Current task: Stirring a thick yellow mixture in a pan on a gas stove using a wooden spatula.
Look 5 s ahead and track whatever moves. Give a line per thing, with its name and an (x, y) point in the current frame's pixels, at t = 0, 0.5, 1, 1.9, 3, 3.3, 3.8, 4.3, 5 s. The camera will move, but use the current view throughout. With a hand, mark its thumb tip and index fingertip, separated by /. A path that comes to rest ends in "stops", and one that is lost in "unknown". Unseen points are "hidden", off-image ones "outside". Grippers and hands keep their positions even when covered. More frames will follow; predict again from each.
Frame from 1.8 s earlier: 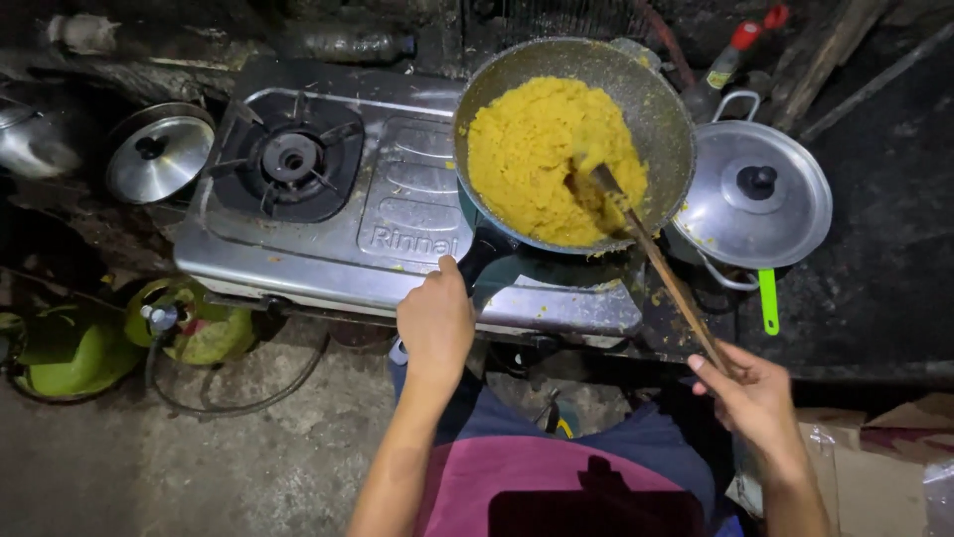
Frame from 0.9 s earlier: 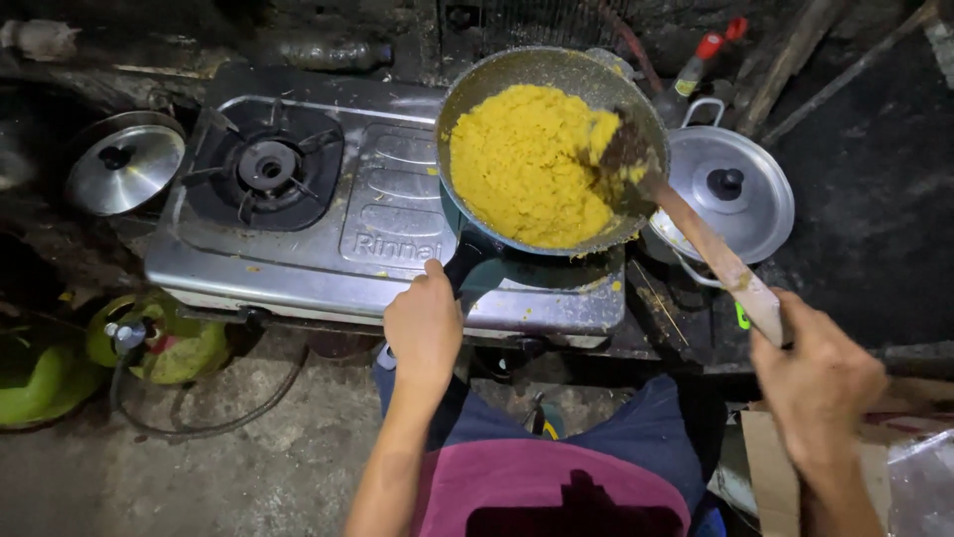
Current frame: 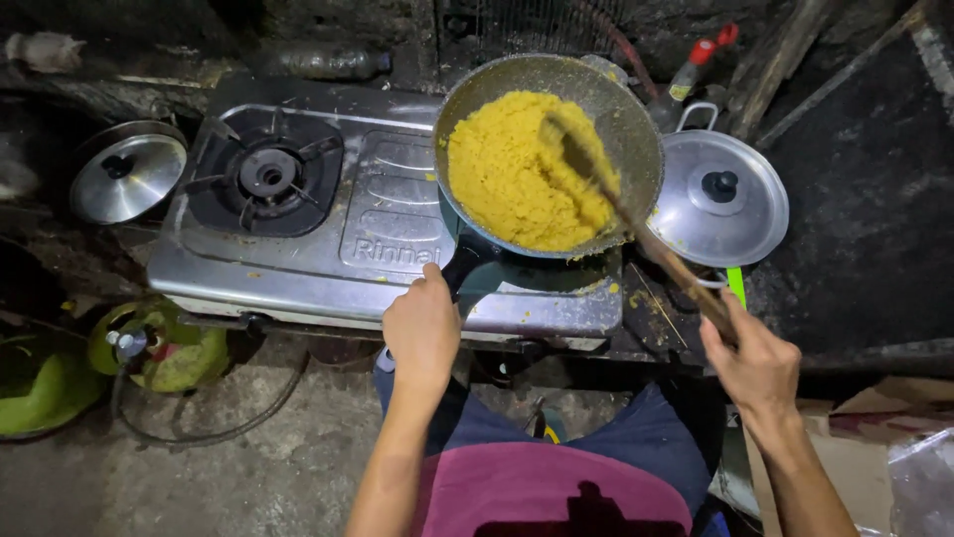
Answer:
wooden spatula: (638, 228) (634, 230) (659, 219) (704, 206) (686, 188) (683, 193) (606, 235) (603, 235) (584, 218)
right hand: (717, 320)/(735, 287) (708, 324)/(725, 289) (775, 308)/(777, 259) (820, 260)/(814, 179) (819, 162)/(814, 157) (789, 215)/(764, 161) (653, 280)/(667, 211) (639, 275)/(686, 213) (627, 291)/(676, 243)

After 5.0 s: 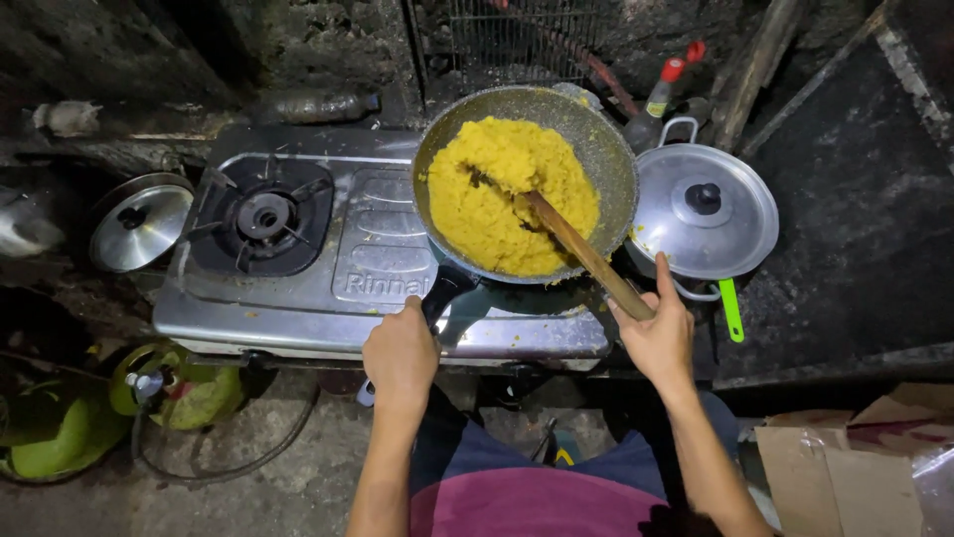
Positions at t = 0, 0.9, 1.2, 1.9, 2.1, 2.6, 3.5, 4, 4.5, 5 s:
wooden spatula: (566, 239) (592, 256) (617, 248) (589, 255) (635, 257) (583, 250) (535, 234) (585, 220) (592, 243) (698, 249)
right hand: (613, 308)/(659, 258) (629, 307)/(632, 338) (649, 358)/(660, 310) (685, 359)/(689, 299) (722, 385)/(729, 321) (633, 365)/(652, 315) (557, 313)/(598, 261) (654, 308)/(657, 255) (700, 321)/(679, 270) (841, 308)/(806, 256)

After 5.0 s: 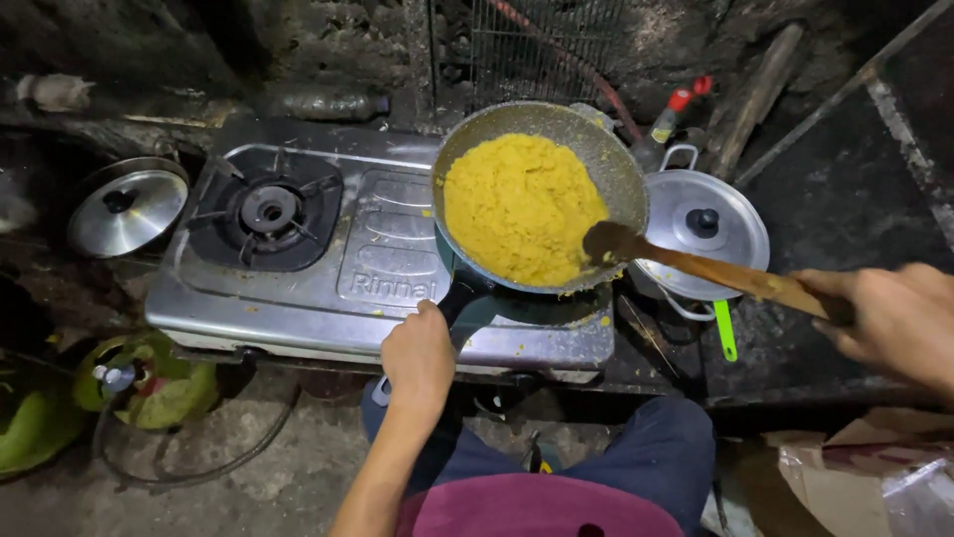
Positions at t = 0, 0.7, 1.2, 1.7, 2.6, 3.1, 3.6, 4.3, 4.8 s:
wooden spatula: (704, 270) (590, 273) (579, 255) (585, 266) (599, 288) (681, 263) (649, 253) (632, 240) (624, 251)
left hand: (428, 336)/(424, 328) (442, 343)/(426, 330) (442, 341)/(426, 330) (444, 341)/(423, 330) (450, 338)/(427, 326) (451, 339)/(428, 325) (447, 340)/(426, 326) (438, 337)/(424, 324) (444, 343)/(425, 325)
right hand: (835, 332)/(804, 282) (619, 330)/(637, 291) (612, 338)/(629, 305) (609, 343)/(572, 327) (637, 395)/(676, 332) (800, 364)/(790, 276) (727, 311)/(708, 225) (707, 278)/(701, 267) (670, 295)/(664, 275)

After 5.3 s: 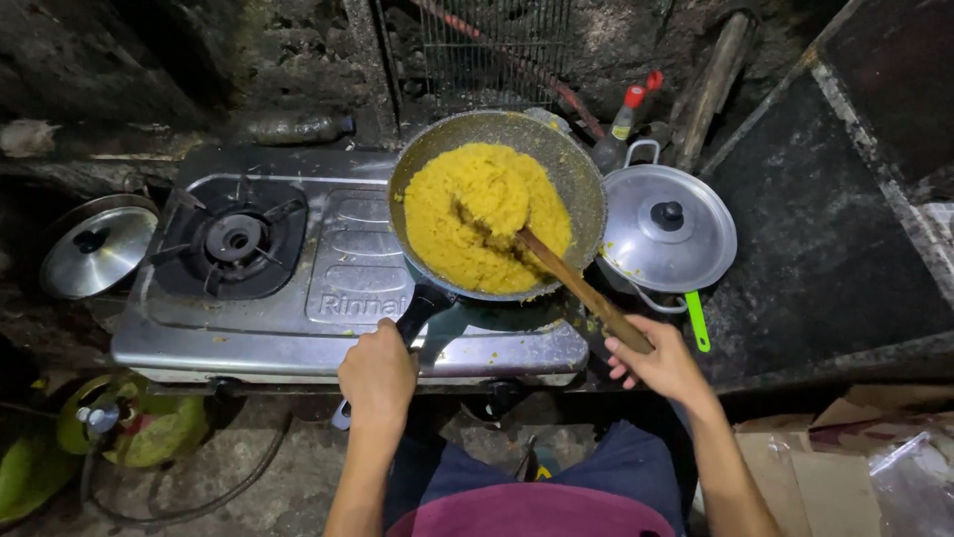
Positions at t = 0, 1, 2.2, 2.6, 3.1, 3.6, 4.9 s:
wooden spatula: (558, 272) (565, 279) (641, 282) (597, 278) (546, 284) (525, 287) (526, 279)
right hand: (611, 343)/(611, 323) (600, 358)/(563, 358) (766, 359)/(749, 295) (672, 324)/(668, 295) (584, 346)/(592, 310) (551, 339)/(569, 313) (548, 348)/(566, 328)

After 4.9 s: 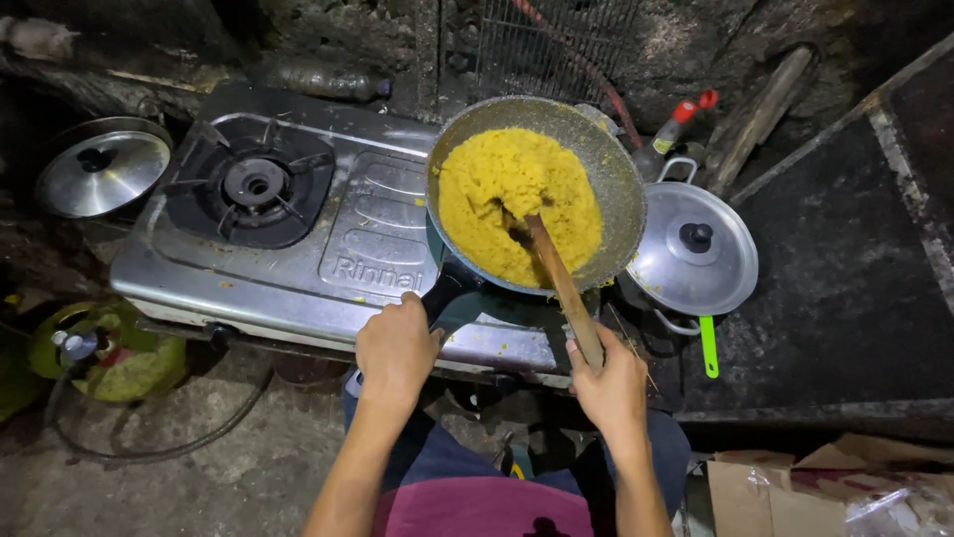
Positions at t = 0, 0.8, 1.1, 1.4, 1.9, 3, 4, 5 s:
wooden spatula: (558, 276) (551, 260) (561, 268) (558, 270) (558, 263) (574, 219) (635, 312) (592, 280)
right hand: (569, 349)/(587, 333) (574, 347)/(563, 341) (583, 347)/(541, 343) (578, 347)/(533, 346) (551, 370)/(525, 362) (605, 293)/(621, 263) (695, 385)/(741, 337) (610, 323)/(654, 277)

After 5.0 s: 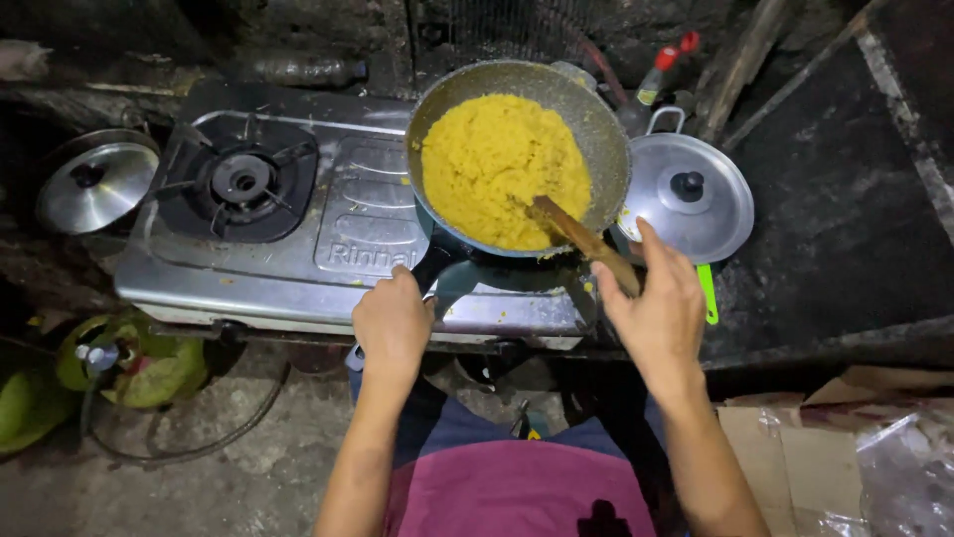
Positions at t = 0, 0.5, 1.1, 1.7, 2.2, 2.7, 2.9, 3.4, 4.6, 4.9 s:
wooden spatula: (578, 239) (569, 258) (570, 259) (574, 260) (576, 259) (582, 244) (605, 276) (608, 263) (603, 269) (561, 228)
left hand: (430, 305)/(400, 290) (433, 302)/(401, 297) (429, 303)/(400, 289) (424, 311)/(403, 292) (409, 309)/(403, 291) stops
right hand: (600, 278)/(638, 229) (595, 288)/(615, 261) (584, 296)/(614, 270) (588, 302)/(614, 273) (600, 306)/(623, 270) (608, 281)/(629, 249) (633, 318)/(656, 280) (632, 303)/(650, 264) (633, 303)/(657, 260) (593, 269)/(610, 232)

